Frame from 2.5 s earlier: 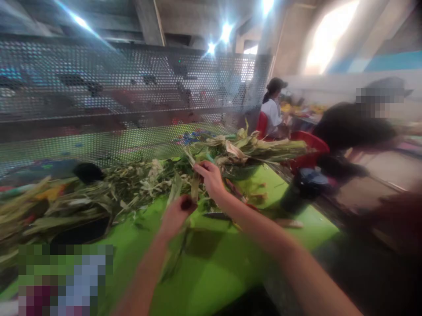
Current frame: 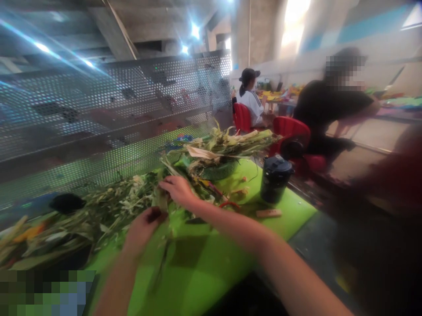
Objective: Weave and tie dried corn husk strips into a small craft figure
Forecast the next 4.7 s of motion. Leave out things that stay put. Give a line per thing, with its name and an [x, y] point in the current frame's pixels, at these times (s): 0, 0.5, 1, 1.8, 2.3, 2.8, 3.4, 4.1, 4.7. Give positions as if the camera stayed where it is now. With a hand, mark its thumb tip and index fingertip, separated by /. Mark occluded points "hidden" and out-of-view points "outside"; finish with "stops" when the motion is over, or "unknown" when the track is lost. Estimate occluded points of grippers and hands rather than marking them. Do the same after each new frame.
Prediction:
woven corn husk piece: [162, 197] [159, 198] [147, 211] [157, 215] [155, 215] [158, 214] stops
left hand: [168, 215]/[163, 214] [159, 217]/[159, 219] [151, 213]/[152, 216] [160, 214]/[159, 217] [162, 217]/[160, 217] [162, 218]/[160, 219] [164, 220]/[161, 219] [162, 221]/[159, 221] [164, 218]/[161, 220]
right hand: [158, 184]/[161, 191] [168, 180]/[169, 184] [160, 224]/[156, 221] [164, 220]/[168, 219] [162, 221]/[164, 217] [167, 218]/[168, 218] stops

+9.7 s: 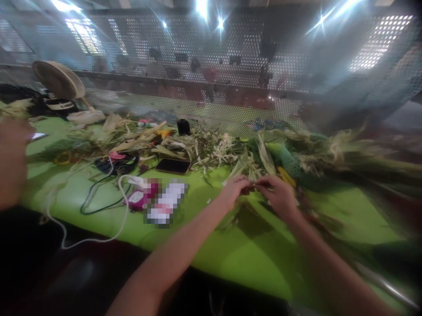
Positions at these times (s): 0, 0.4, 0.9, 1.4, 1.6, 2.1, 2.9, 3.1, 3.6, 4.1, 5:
woven corn husk piece: [253, 179] [255, 180] [254, 179] [254, 180] [256, 179] [257, 180] [258, 181] [255, 182] [246, 169] [246, 170] [256, 176]
yellow-handled scissors: hidden hidden hidden hidden hidden hidden hidden hidden [293, 223] [309, 227] [274, 206]
left hand: [254, 184]/[249, 186] [257, 185]/[253, 188] [254, 185]/[251, 186] [254, 183]/[251, 185] [257, 183]/[254, 186] [257, 184]/[253, 186] [260, 181]/[255, 183] [257, 181]/[254, 182] [245, 170]/[243, 172] [246, 169]/[243, 173] [255, 175]/[252, 180]
right hand: [257, 186]/[256, 185] [259, 185]/[260, 186] [258, 185]/[257, 184] [257, 186]/[257, 185] [259, 184]/[259, 185] [257, 184]/[261, 185] [260, 181]/[264, 187] [255, 182]/[260, 188] [310, 226]/[311, 222] [310, 236]/[304, 217] [275, 214]/[272, 196]

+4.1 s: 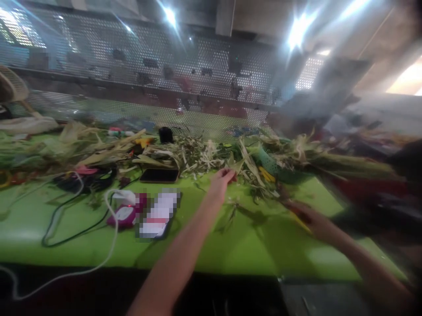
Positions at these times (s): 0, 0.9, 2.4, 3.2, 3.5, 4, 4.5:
woven corn husk piece: [236, 171] [245, 175] [245, 176] [245, 177] [244, 178] [248, 176] [245, 187]
yellow-handled scissors: [290, 210] [265, 197] [263, 196] [272, 208] stops
thin corn husk strips: [233, 212] [233, 212] [233, 212] [233, 212] [233, 212] [233, 212] [243, 194]
left hand: [236, 170]/[233, 174] [246, 174]/[242, 179] [246, 175]/[243, 179] [245, 176]/[242, 178] [245, 175]/[242, 177] [242, 194]/[236, 189] [242, 197]/[241, 194]
right hand: [291, 219]/[284, 205] [264, 206]/[259, 191] [262, 204]/[258, 194] unknown

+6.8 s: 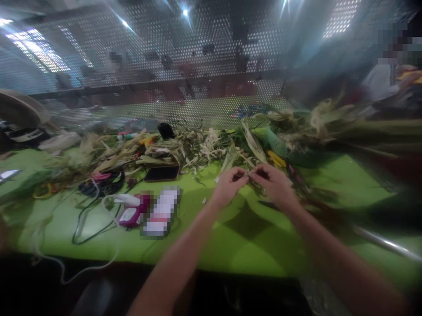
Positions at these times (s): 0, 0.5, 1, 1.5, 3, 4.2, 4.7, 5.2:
woven corn husk piece: [248, 175] [246, 174] [247, 174] [250, 172] [239, 173] [237, 176] [228, 171] [246, 172]
left hand: [250, 178]/[248, 177] [245, 174]/[244, 176] [247, 177]/[245, 176] [251, 176]/[247, 178] [240, 170]/[236, 170] [240, 169]/[237, 169] [229, 162]/[225, 162] [247, 178]/[246, 177]
right hand: [251, 174]/[252, 176] [248, 176]/[250, 177] [249, 175]/[251, 176] [253, 172]/[254, 173] [240, 183]/[241, 176] [236, 186]/[241, 186] [238, 193]/[238, 192] [249, 173]/[250, 168]

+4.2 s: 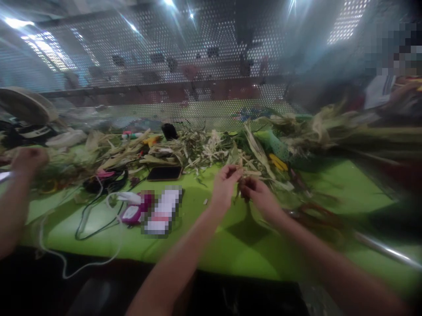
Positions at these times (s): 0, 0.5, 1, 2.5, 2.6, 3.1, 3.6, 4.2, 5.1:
woven corn husk piece: [239, 178] [230, 173] [248, 175] [255, 174] [258, 174] [257, 171] [258, 172] [253, 170] [208, 165]
left hand: [243, 171]/[239, 171] [232, 164]/[227, 164] [249, 180]/[247, 179] [214, 158]/[212, 159] [219, 160]/[218, 160] [247, 180]/[246, 180] [254, 184]/[252, 184] [239, 172]/[237, 172] [208, 155]/[205, 158]
right hand: [238, 188]/[242, 188] [239, 195]/[240, 194] [251, 176]/[252, 170] [263, 184]/[261, 178] [261, 179]/[263, 176] [265, 166]/[268, 165] [261, 171]/[260, 161] [272, 171]/[266, 164] [256, 175]/[249, 175]

